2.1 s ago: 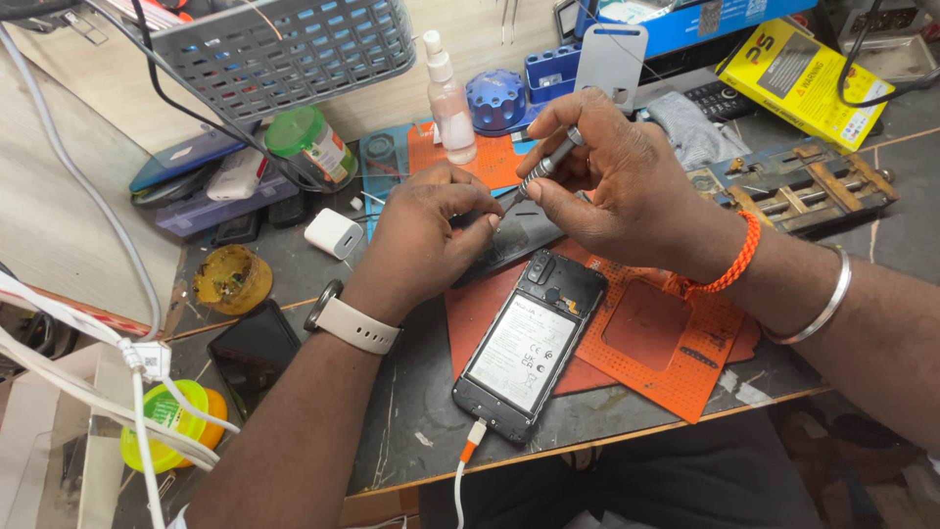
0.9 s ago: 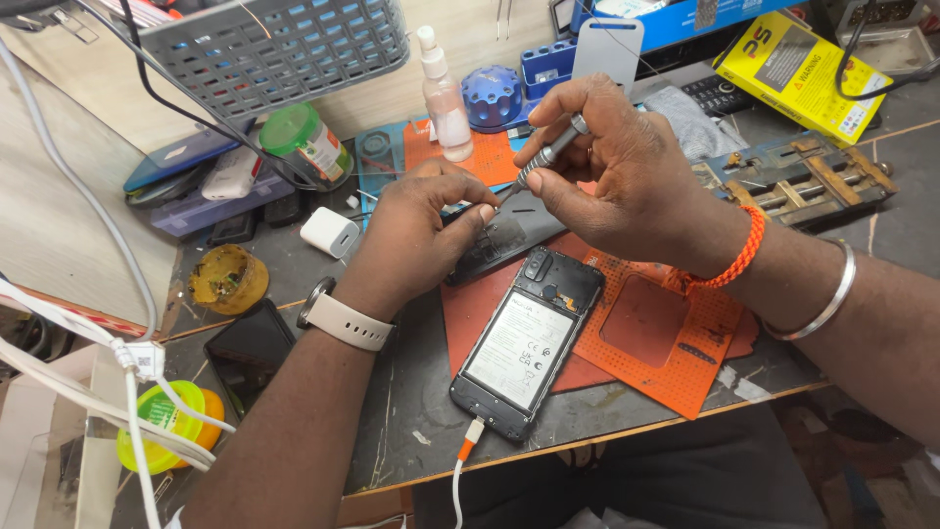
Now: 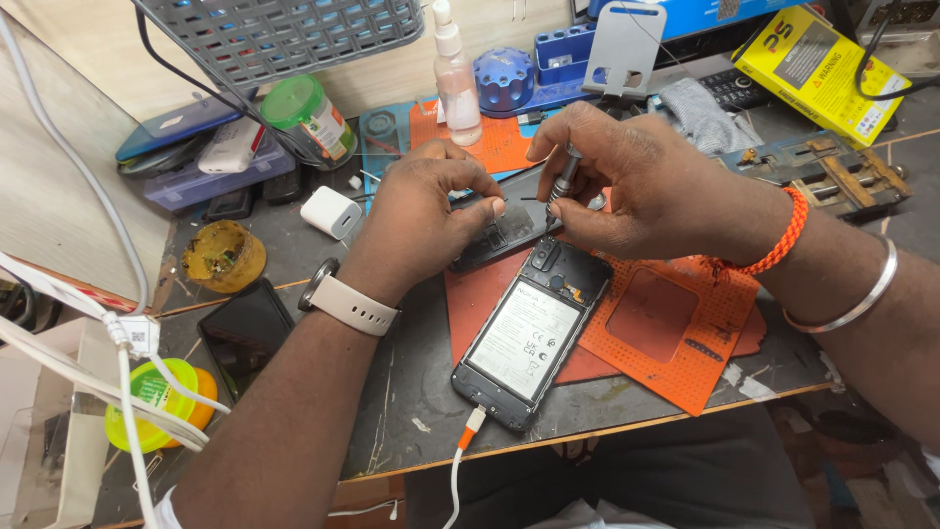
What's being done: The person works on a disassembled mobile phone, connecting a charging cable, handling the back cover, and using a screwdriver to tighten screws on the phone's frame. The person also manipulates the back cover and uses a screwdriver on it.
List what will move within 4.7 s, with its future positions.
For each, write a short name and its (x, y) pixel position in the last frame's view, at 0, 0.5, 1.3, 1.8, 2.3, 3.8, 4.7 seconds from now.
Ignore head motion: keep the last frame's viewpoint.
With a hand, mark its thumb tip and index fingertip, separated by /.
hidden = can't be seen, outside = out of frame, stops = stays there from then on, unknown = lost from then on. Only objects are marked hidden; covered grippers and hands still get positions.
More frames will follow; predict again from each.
silver precision screwdriver: (562, 182) (560, 186) (559, 155) (559, 153) (561, 155) (564, 187) (562, 161)
left hand: (498, 212)/(495, 198) (496, 213)/(492, 200) (511, 227)/(512, 217) (506, 225)/(509, 218) (508, 226)/(509, 215) (500, 224)/(502, 215) (510, 231)/(516, 217)
right hand: (556, 214)/(543, 156) (556, 211)/(539, 156) (556, 181)/(551, 119) (554, 181)/(555, 119) (557, 181)/(555, 119) (564, 210)/(547, 154) (559, 184)/(554, 122)

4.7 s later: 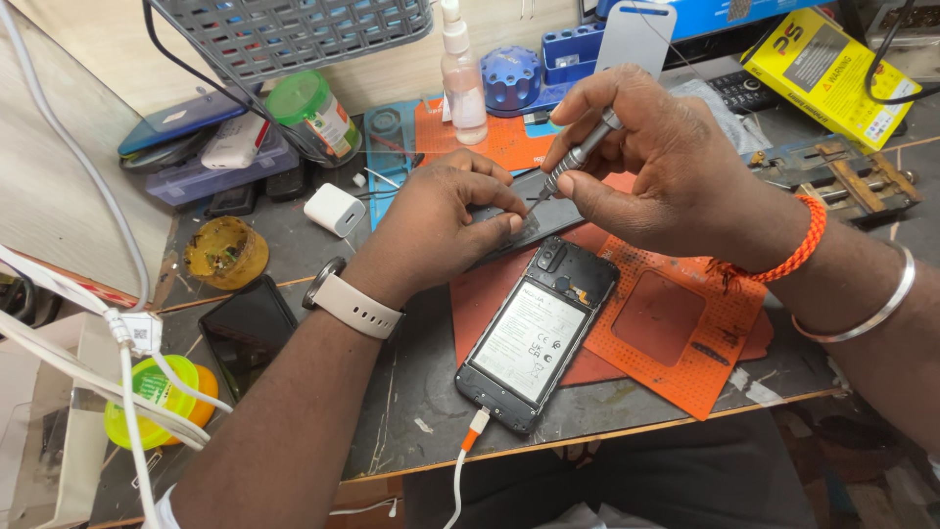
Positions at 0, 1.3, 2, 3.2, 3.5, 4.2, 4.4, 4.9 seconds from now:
silver precision screwdriver: (573, 157) (571, 154) (571, 161) (569, 186) (566, 195) (562, 188) (556, 186) (554, 194)
right hand: (569, 181)/(566, 118) (566, 182)/(568, 120) (564, 184)/(563, 126) (571, 212)/(553, 156) (561, 220)/(546, 160) (539, 229)/(521, 140) (540, 220)/(510, 136) (546, 229)/(523, 140)

